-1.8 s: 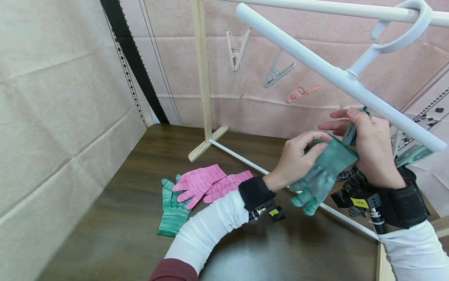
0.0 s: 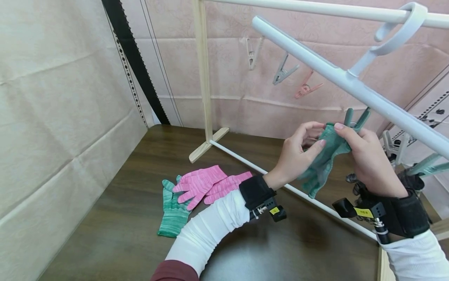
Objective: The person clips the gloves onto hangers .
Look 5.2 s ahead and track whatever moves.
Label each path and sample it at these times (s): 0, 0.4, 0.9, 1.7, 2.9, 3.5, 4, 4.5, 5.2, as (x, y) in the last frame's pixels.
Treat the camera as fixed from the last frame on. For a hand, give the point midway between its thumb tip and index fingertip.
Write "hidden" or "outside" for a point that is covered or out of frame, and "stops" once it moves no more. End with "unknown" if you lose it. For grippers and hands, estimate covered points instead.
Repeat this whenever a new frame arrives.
green knit glove: (325, 158) (325, 159) (329, 159) (333, 159) (338, 159) (338, 156) (338, 151) stops
left hand: (321, 135) (312, 142) (289, 147) (268, 155) (251, 173) (246, 175) (245, 177) stops
right hand: (333, 130) (333, 130) (341, 128) (349, 136) (351, 148) (353, 150) (349, 157) (349, 162) (345, 171)

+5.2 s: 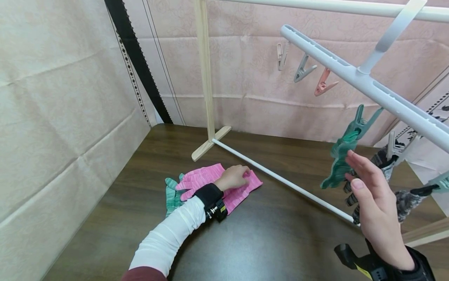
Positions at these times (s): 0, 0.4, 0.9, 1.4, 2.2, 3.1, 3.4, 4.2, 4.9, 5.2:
green knit glove: (173, 198) (173, 198) (173, 198) (173, 198) (173, 198) (173, 198) (173, 198) (173, 198) (173, 198) (172, 173)
pink knit glove: (239, 194) (239, 194) (240, 195) (242, 201) (242, 205) (237, 195) stops
left hand: (248, 178) (248, 180) (250, 183) (255, 194) (264, 208) (245, 195) (228, 190) (204, 190) (192, 191) (187, 195)
right hand: (350, 167) (336, 168) (318, 164) (312, 160) (303, 157) (299, 153) (302, 149) (301, 137) (307, 129) (308, 127)

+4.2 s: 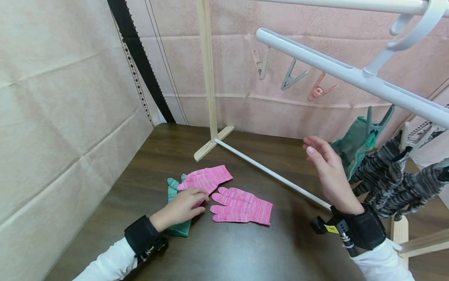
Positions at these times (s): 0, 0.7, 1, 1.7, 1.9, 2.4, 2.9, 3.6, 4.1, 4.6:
green knit glove: (177, 209) (177, 209) (175, 202) (176, 201) (175, 201) (176, 200) (177, 199) (184, 198) (191, 200) (194, 202)
left hand: (206, 205) (193, 208) (188, 213) (188, 219) (187, 219) (187, 219) (184, 224) (188, 220) (195, 223) (198, 224)
right hand: (305, 142) (311, 133) (313, 131) (314, 129) (315, 126) (315, 118) (317, 110) (318, 100) (318, 95) (316, 92)

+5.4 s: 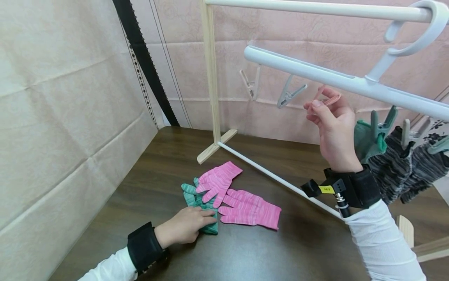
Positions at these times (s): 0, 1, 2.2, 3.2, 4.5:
green knit glove: (201, 207) (212, 205) (237, 196) (250, 188) (267, 185)
white plastic hanger with clips: (369, 87) (375, 90) (377, 90) (376, 92) (386, 93)
left hand: (207, 224) (212, 210) (242, 183) (255, 173) (270, 171)
right hand: (314, 95) (311, 106) (312, 110) (316, 103) (321, 98)

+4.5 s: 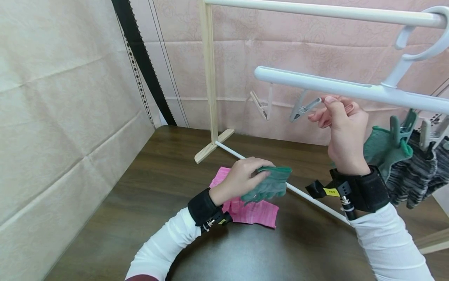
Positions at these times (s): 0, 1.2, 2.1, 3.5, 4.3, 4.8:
green knit glove: (269, 184) (285, 167) (298, 161) (306, 162) (310, 161) (313, 160)
white plastic hanger with clips: (386, 94) (396, 94) (397, 96) (396, 97) stops
left hand: (271, 170) (285, 146) (297, 132) (308, 128) stops
right hand: (322, 99) (325, 103) (328, 114) (329, 114) (332, 118) (324, 114)

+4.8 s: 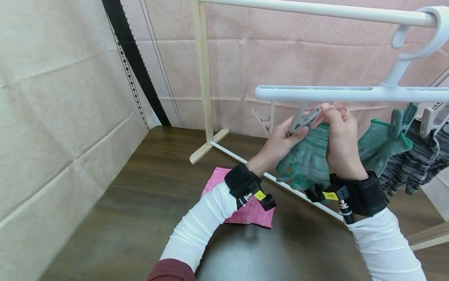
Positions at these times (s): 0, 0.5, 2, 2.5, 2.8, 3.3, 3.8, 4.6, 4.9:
green knit glove: (308, 158) (307, 155) (303, 147) stops
white plastic hanger with clips: (387, 94) (375, 90) stops
left hand: (305, 124) (299, 133) (281, 147) (276, 148) (271, 151) (267, 156) (269, 169) (267, 194) (267, 198)
right hand: (319, 111) (318, 115) (304, 126) (303, 128) (302, 130) (301, 132) stops

